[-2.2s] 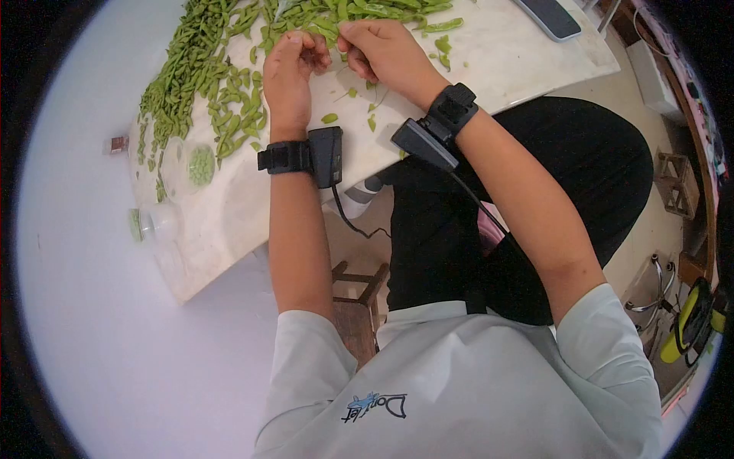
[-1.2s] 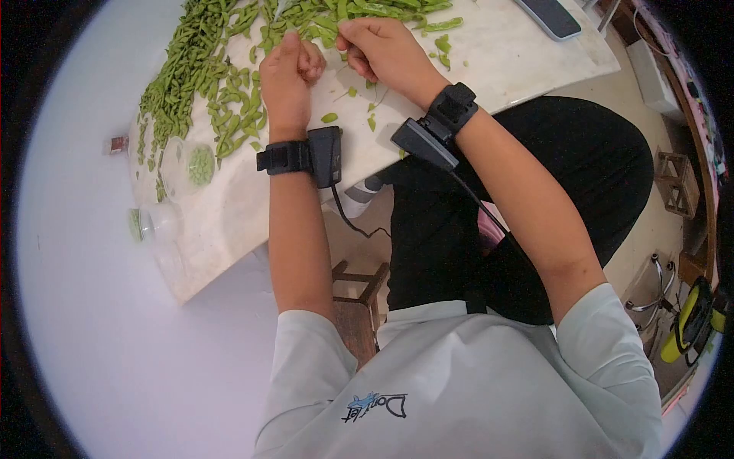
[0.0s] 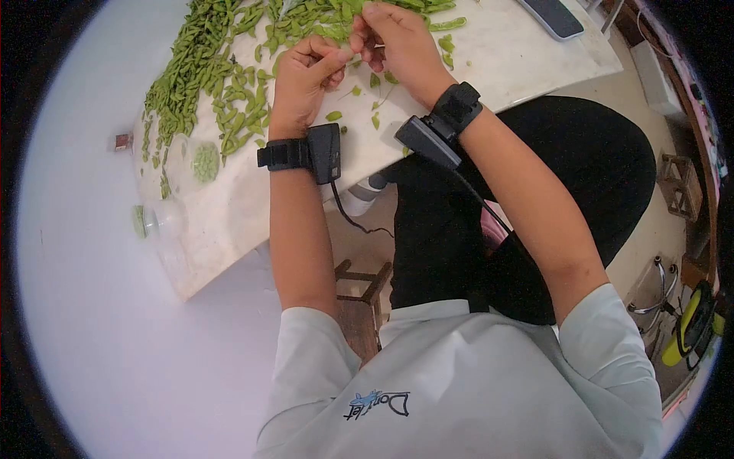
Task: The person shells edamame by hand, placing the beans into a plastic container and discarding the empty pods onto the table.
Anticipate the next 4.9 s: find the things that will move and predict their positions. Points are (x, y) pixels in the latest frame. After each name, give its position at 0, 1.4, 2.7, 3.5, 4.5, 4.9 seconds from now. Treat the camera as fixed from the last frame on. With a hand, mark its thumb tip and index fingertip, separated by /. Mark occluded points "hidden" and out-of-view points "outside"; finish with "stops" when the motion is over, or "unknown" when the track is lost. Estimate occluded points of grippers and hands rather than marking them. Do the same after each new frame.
green edamame pod: (357, 34) (354, 41) (329, 31) (330, 33) stops
left hand: (345, 54)/(332, 58) (356, 66)/(348, 64) (315, 38)/(320, 32) (316, 38)/(321, 31) (313, 41)/(318, 28) (311, 44)/(317, 34)
right hand: (369, 5)/(360, 39) (365, 18)/(360, 45) (344, 33)/(345, 60) (344, 34)/(350, 63) (343, 34)/(351, 64) (340, 41)/(348, 60)

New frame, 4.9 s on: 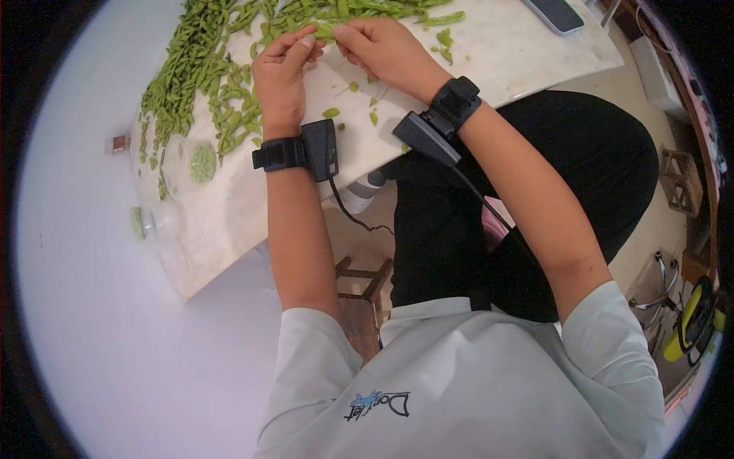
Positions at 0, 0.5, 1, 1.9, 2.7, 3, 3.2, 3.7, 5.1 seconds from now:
green edamame pod: (325, 33) (323, 35) (320, 40) (320, 39) (307, 45) (305, 46) (305, 61) (327, 34) (328, 34)
left hand: (306, 39)/(313, 29) (304, 38)/(312, 33) (300, 40)/(311, 35) (302, 32)/(313, 32) (297, 29)/(308, 28) (293, 30)/(296, 29) (251, 42)/(251, 42) (293, 31)/(310, 28) (311, 34)/(319, 39)
right hand: (336, 35)/(345, 55) (334, 38)/(348, 53) (332, 39)/(343, 55) (333, 42)/(344, 59) (323, 49)/(326, 61) (321, 58)/(326, 64) (317, 68)/(327, 74) (331, 42)/(340, 42) (340, 34)/(347, 61)

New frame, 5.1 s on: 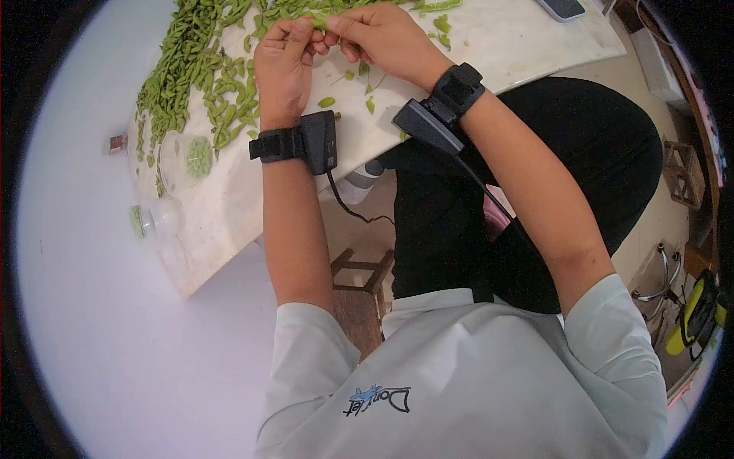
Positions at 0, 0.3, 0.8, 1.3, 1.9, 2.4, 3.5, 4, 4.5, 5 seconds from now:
green edamame pod: (320, 22) (328, 23) (337, 23) (336, 23) (333, 21) (324, 16) (331, 19) (333, 19) (330, 21) (326, 23)
left hand: (303, 22)/(312, 28) (308, 24)/(317, 20) (321, 31)/(323, 20) (321, 30)/(319, 13) (333, 31)/(319, 8) (319, 25)/(309, 14) (319, 25)/(316, 13) (325, 28)/(319, 13) (315, 24)/(318, 13) (306, 26)/(314, 16)
right hand: (333, 21)/(340, 48) (340, 15)/(344, 46) (351, 9)/(366, 39) (349, 9)/(361, 37) (344, 9)/(350, 41) (340, 10)/(346, 34) (344, 17)/(348, 33) (347, 16)/(346, 32) (342, 15)/(341, 32) (342, 18)/(340, 34)

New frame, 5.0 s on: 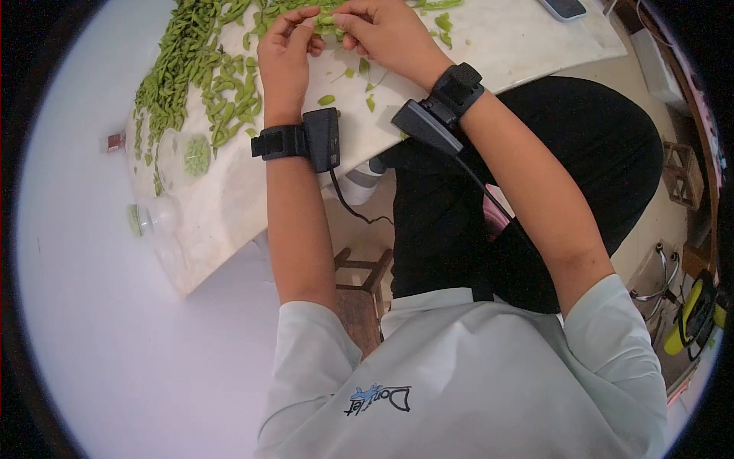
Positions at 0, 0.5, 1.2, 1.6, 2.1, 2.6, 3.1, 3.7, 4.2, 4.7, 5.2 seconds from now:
green edamame pod: (327, 20) (324, 20) (335, 17) (335, 21) (333, 21) (334, 23) (327, 25) (344, 22) (335, 16) (334, 15) (335, 5)
left hand: (306, 23)/(315, 13) (299, 22)/(306, 16) (328, 25)/(322, 15) (330, 27)/(328, 18) (330, 26)/(324, 15) (327, 27)/(322, 20) (285, 20)/(286, 16) (338, 22)/(336, 15) (324, 22)/(327, 21) (330, 18)/(330, 19) (238, 16)/(256, 30)
right hand: (343, 15)/(340, 31) (341, 16)/(349, 36) (347, 14)/(351, 29) (341, 15)/(344, 34) (342, 15)/(347, 34) (342, 16)/(349, 36) (345, 12)/(352, 34) (351, 9)/outside (340, 14)/(331, 2) (339, 13)/(337, 10) (359, 0)/outside

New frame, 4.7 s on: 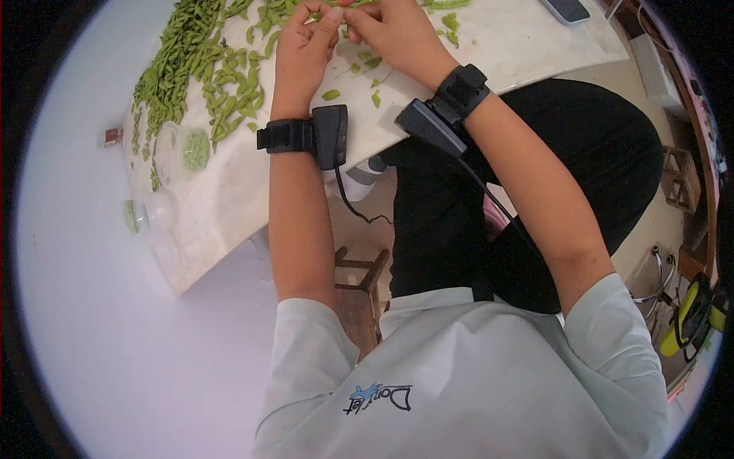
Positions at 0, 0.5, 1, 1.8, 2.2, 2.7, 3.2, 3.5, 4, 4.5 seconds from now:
green edamame pod: hidden hidden hidden hidden hidden hidden hidden hidden (208, 67) (336, 4)
left hand: (339, 14)/(338, 15) (247, 8)/(264, 23) (143, 136)/(143, 134) (367, 57)/(366, 44) (369, 67)/(363, 55) (186, 95)/(182, 90) (174, 111)/(171, 103) (219, 64)/(213, 63) (223, 64)/(211, 63) (332, 4)/(343, 3)
right hand: (349, 9)/(346, 6) outside outside outside outside (377, 6)/outside outside (383, 13)/(363, 7) (373, 14)/(357, 13) (351, 2)/(347, 30)

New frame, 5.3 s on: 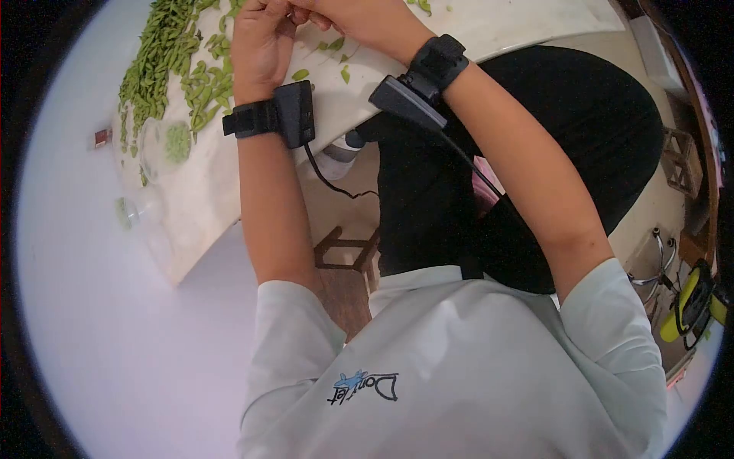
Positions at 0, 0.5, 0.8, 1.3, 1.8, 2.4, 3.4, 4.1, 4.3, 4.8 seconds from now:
left hand: outside outside outside outside outside outside outside outside outside (142, 110)/(135, 108)
right hand: outside/(309, 18) outside/(308, 13) outside outside/(313, 6) outside/(324, 8) outside/(329, 7) outside/(322, 8) outside outside outside

